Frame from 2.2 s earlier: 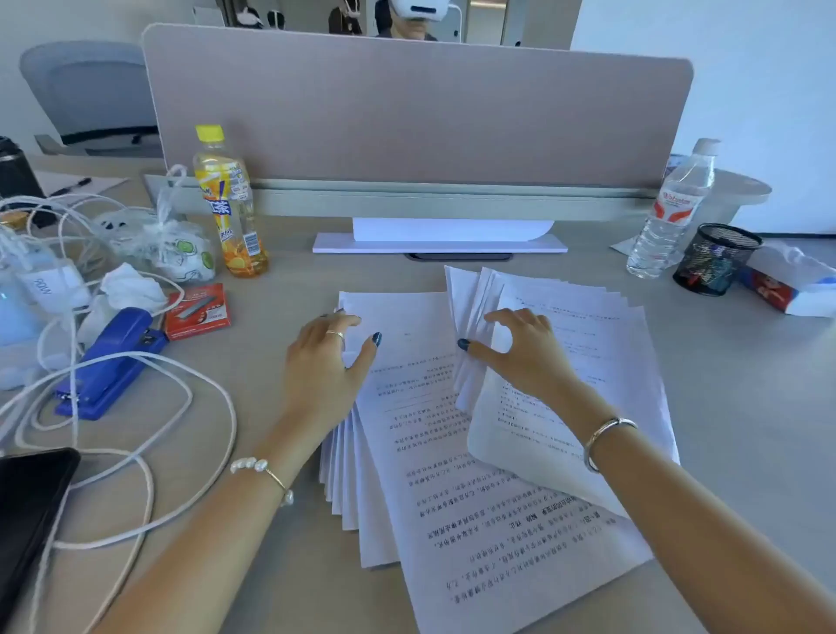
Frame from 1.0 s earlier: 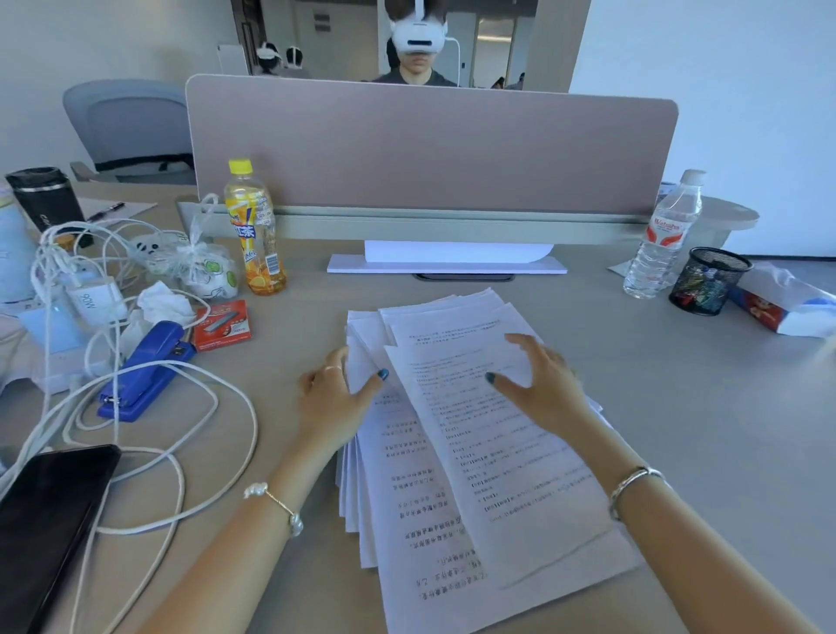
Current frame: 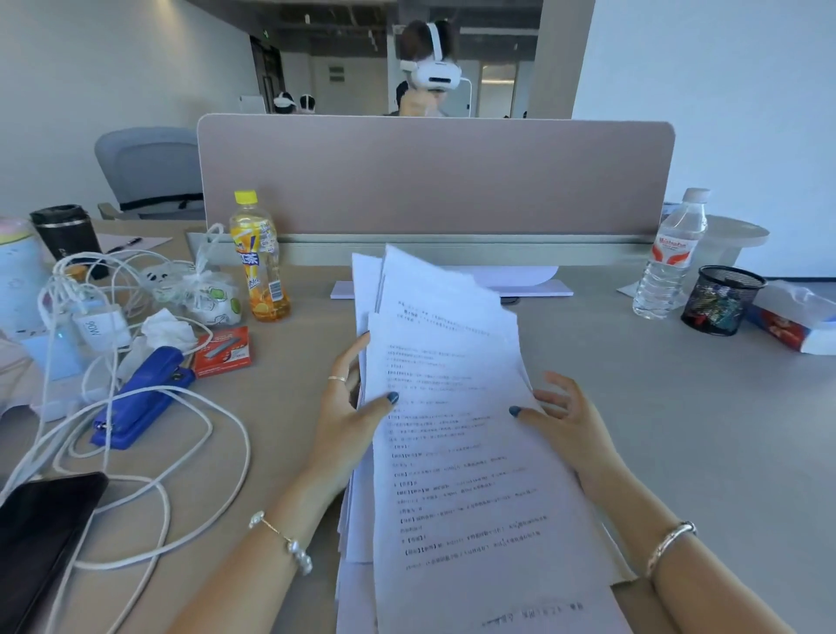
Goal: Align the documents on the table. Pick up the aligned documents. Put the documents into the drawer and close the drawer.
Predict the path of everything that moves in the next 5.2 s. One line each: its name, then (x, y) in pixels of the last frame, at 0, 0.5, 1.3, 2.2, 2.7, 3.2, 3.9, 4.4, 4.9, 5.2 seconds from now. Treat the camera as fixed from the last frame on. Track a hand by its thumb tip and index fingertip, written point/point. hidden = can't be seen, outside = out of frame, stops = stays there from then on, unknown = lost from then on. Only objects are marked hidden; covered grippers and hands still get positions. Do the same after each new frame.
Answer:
stack of printed white papers: (464, 457) (471, 396) (475, 182) (447, 294) (456, 312) (458, 304) (479, 312) (596, 311) outside hidden
left hand: (402, 397)/(377, 333) (409, 396)/(411, 394) (404, 217)/(380, 190) (399, 386)/(387, 365) (407, 377)/(388, 330) (423, 398)/(419, 373) (422, 399)/(424, 380) (529, 412)/(535, 387) outside outside
right hand: (511, 407)/(541, 370) (526, 396)/(519, 367) (540, 244)/(561, 201) (490, 388)/(498, 370) (504, 381)/(518, 327) (500, 379)/(500, 377) (494, 394)/(501, 387) (648, 423)/(650, 397) outside outside

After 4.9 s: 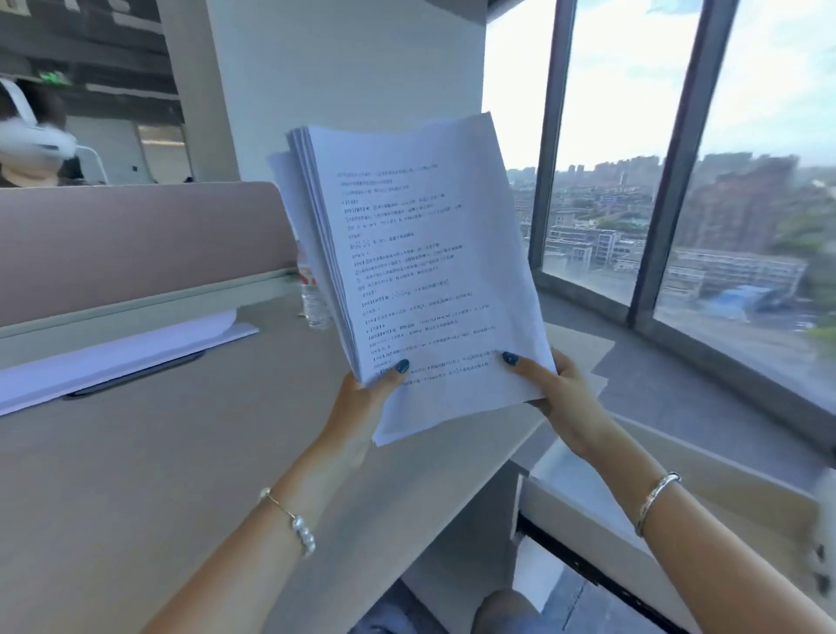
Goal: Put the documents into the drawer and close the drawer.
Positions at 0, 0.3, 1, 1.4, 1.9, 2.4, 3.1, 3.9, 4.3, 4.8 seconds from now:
stack of printed white papers: (421, 277) (563, 285) (715, 349) (732, 365) (677, 418) (662, 430) (662, 430) (662, 430) (662, 430) hidden
light gray drawer: (679, 529) (679, 529) (679, 529) (679, 529) (679, 529) (679, 529) (646, 507) (604, 475) (590, 462) (562, 449)
left hand: (410, 364)/(411, 340) (532, 360)/(531, 343) (672, 421)/(655, 396) (629, 364)/(606, 336) (616, 381)/(609, 361) (619, 382)/(609, 366) (621, 382)/(608, 367) (613, 382)/(603, 361) (608, 380)/(603, 369) (607, 377)/(602, 366)
right hand: (505, 360)/(499, 343) (628, 368)/(623, 356) (737, 449)/(737, 428) (834, 489)/(807, 481) (752, 509)/(735, 498) (747, 509)/(770, 478) (729, 502)/(753, 483) (657, 507)/(671, 447) (602, 474)/(623, 426) (551, 452)/(585, 412)

